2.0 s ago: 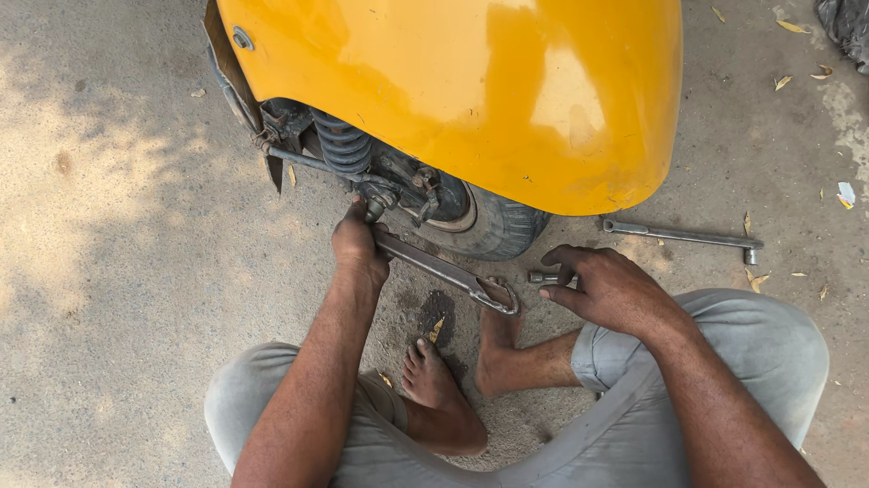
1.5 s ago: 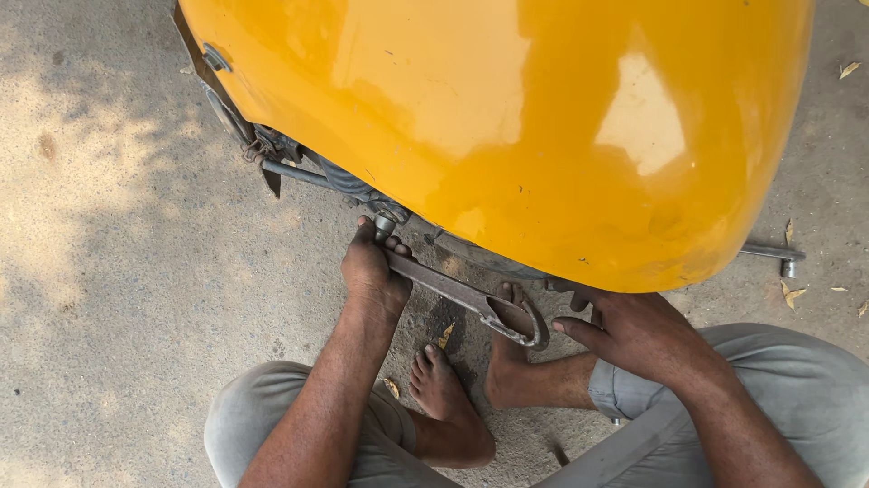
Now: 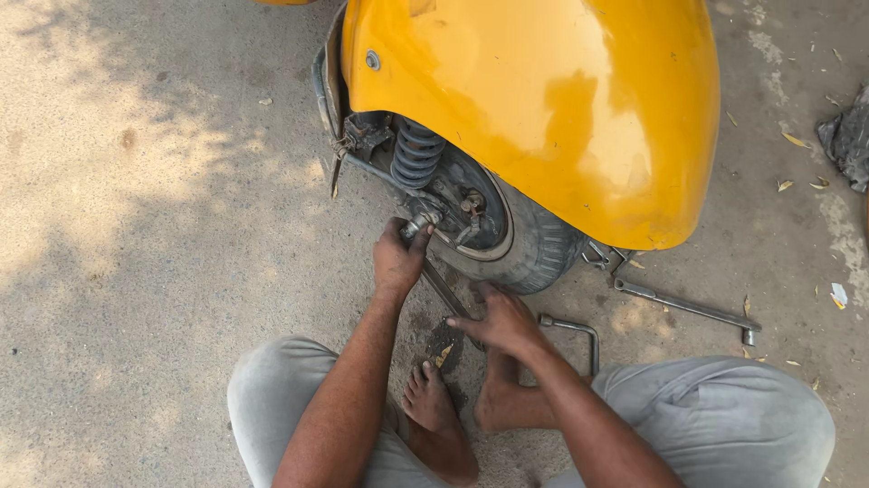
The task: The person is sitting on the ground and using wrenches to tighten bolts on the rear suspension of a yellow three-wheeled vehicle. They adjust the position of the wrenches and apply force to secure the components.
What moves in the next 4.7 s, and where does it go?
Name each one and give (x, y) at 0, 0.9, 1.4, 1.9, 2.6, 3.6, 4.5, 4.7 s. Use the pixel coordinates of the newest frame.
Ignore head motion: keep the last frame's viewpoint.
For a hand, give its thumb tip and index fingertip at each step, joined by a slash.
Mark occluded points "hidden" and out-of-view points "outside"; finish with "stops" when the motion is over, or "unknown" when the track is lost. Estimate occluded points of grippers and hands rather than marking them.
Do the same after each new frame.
long socket wrench with looped handle: (437, 282) (433, 275) (464, 280) (468, 283) (480, 308) (471, 372) (524, 279) (519, 285)
wheel with yellow fender: (543, 129) (543, 129) (543, 129) (543, 129) (543, 129) (529, 138) (412, 122) (417, 124)
left hand: (432, 228)/(410, 228) (421, 231)/(403, 229) (427, 225)/(426, 234) (436, 226)/(418, 224) (447, 249)/(420, 241) (436, 246)/(468, 252) (380, 263)/(384, 283) (388, 267)/(387, 285)
right hand: (450, 327)/(481, 288) (432, 293)/(446, 290) (484, 320)/(497, 296) (473, 310)/(495, 292) (470, 320)/(488, 282) (513, 379)/(498, 358) (529, 257)/(518, 273) (527, 254)/(515, 274)

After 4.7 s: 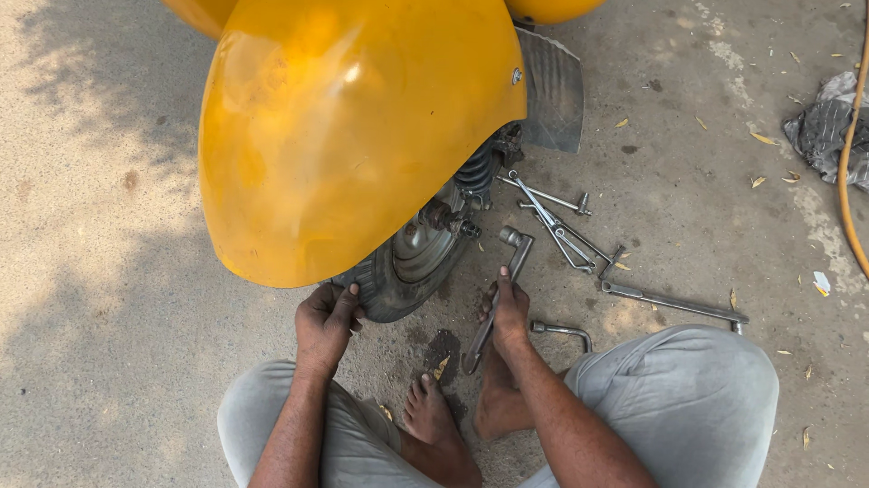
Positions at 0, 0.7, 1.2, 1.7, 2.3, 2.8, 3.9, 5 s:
long socket wrench with looped handle: (497, 301) (461, 306) (457, 311) (477, 311) (488, 315) (467, 314) (467, 329) (468, 332)
wheel with yellow fender: (364, 149) (360, 157) (336, 176) stops
left hand: (354, 287)/(355, 305) (359, 286)/(357, 307) (431, 345)/(429, 349) (440, 327)/(451, 304) (489, 358)/(465, 317) (483, 329)/(474, 328) (480, 345)/(476, 340) (483, 347)/(477, 343)
right hand: (503, 269)/(492, 291) (474, 269)/(462, 287) (474, 268)/(457, 290) (521, 245)/(519, 241) (493, 249)/(505, 255) (495, 241)/(486, 254) (504, 248)/(491, 263) (498, 257)/(485, 274)

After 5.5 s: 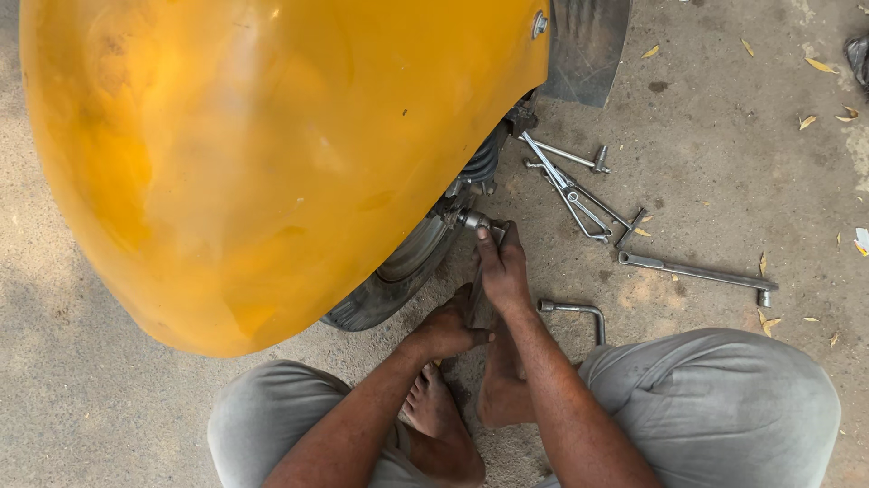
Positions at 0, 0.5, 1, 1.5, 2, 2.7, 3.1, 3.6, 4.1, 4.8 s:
long socket wrench with looped handle: (478, 296) (464, 294) (475, 298) (471, 280) (474, 297) (464, 290) (470, 288) (461, 298) (478, 278) (479, 282)
left hand: (494, 338)/(465, 280) (475, 327)/(451, 309) (482, 330)/(465, 312) (486, 317)/(465, 289) (486, 329)/(467, 314) (480, 305)/(467, 292) (482, 323)/(461, 294) (483, 312)/(467, 298) (495, 313)/(474, 278) (502, 317)/(472, 271)
right hand: (484, 229)/(486, 229) (480, 218)/(477, 236) (500, 228)/(489, 236) (481, 219)/(487, 229) (513, 217)/(497, 234) (493, 205)/(481, 227) (492, 219)/(487, 231) (489, 205)/(479, 228) (485, 215)/(485, 222) (492, 215)/(487, 234)

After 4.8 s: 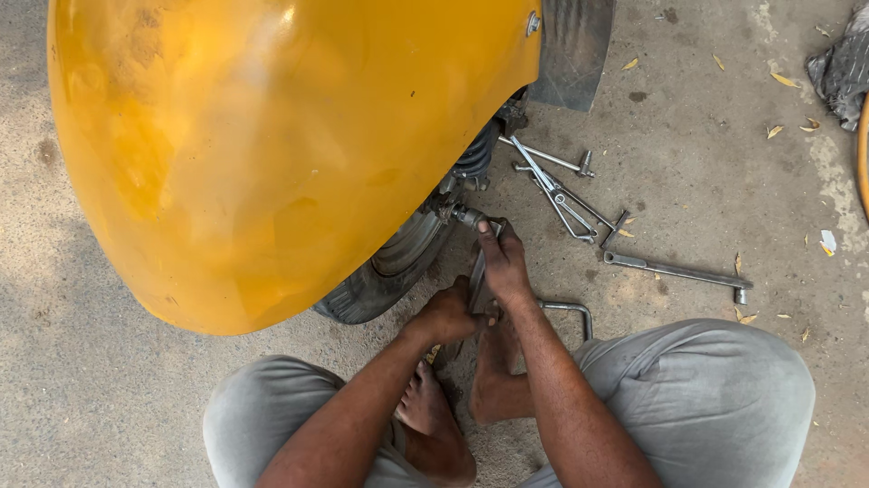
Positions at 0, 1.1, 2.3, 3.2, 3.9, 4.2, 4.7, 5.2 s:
long socket wrench with looped handle: (474, 287) (465, 295) (456, 306) (456, 298) (447, 301) (451, 307) (457, 305) (458, 313)
wheel with yellow fender: (278, 160) (278, 160) (278, 160) (320, 171) (302, 193) (294, 186) (261, 195) (261, 195)
left hand: (497, 323)/(465, 277) (484, 315)/(468, 302) (471, 318)/(466, 302) (381, 301)/(371, 289) (380, 277)/(377, 268) (381, 272)/(374, 261) (455, 369)/(446, 327) (415, 299)/(412, 263)
right hand: (487, 221)/(481, 240) (489, 211)/(477, 234) (485, 212)/(471, 233) (475, 247)/(461, 259) (494, 230)/(473, 234) (503, 225)/(477, 236) (493, 221)/(482, 240) (502, 222)/(488, 246)

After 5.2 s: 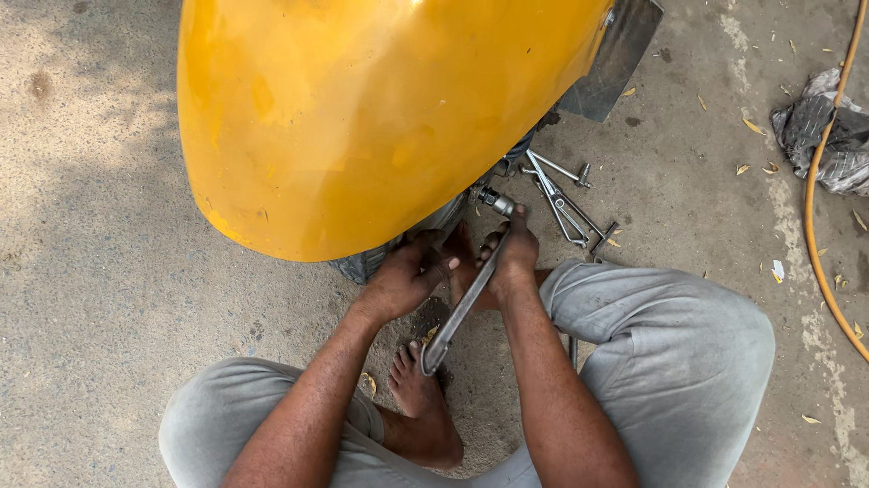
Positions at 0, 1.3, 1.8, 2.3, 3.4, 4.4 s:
long socket wrench with looped handle: (471, 291) (473, 277) (473, 277) (477, 278) (464, 276) (421, 315)
left hand: (462, 260)/(447, 233) (449, 238)/(427, 212) (448, 238)/(427, 210) (448, 235)/(426, 210) (468, 315)/(456, 277) (407, 328)/(423, 321)
right hand: (522, 209)/(505, 231) (503, 195)/(496, 221) (508, 198)/(500, 213) (514, 204)/(500, 228) (520, 219)/(482, 234) (507, 176)/(498, 201)

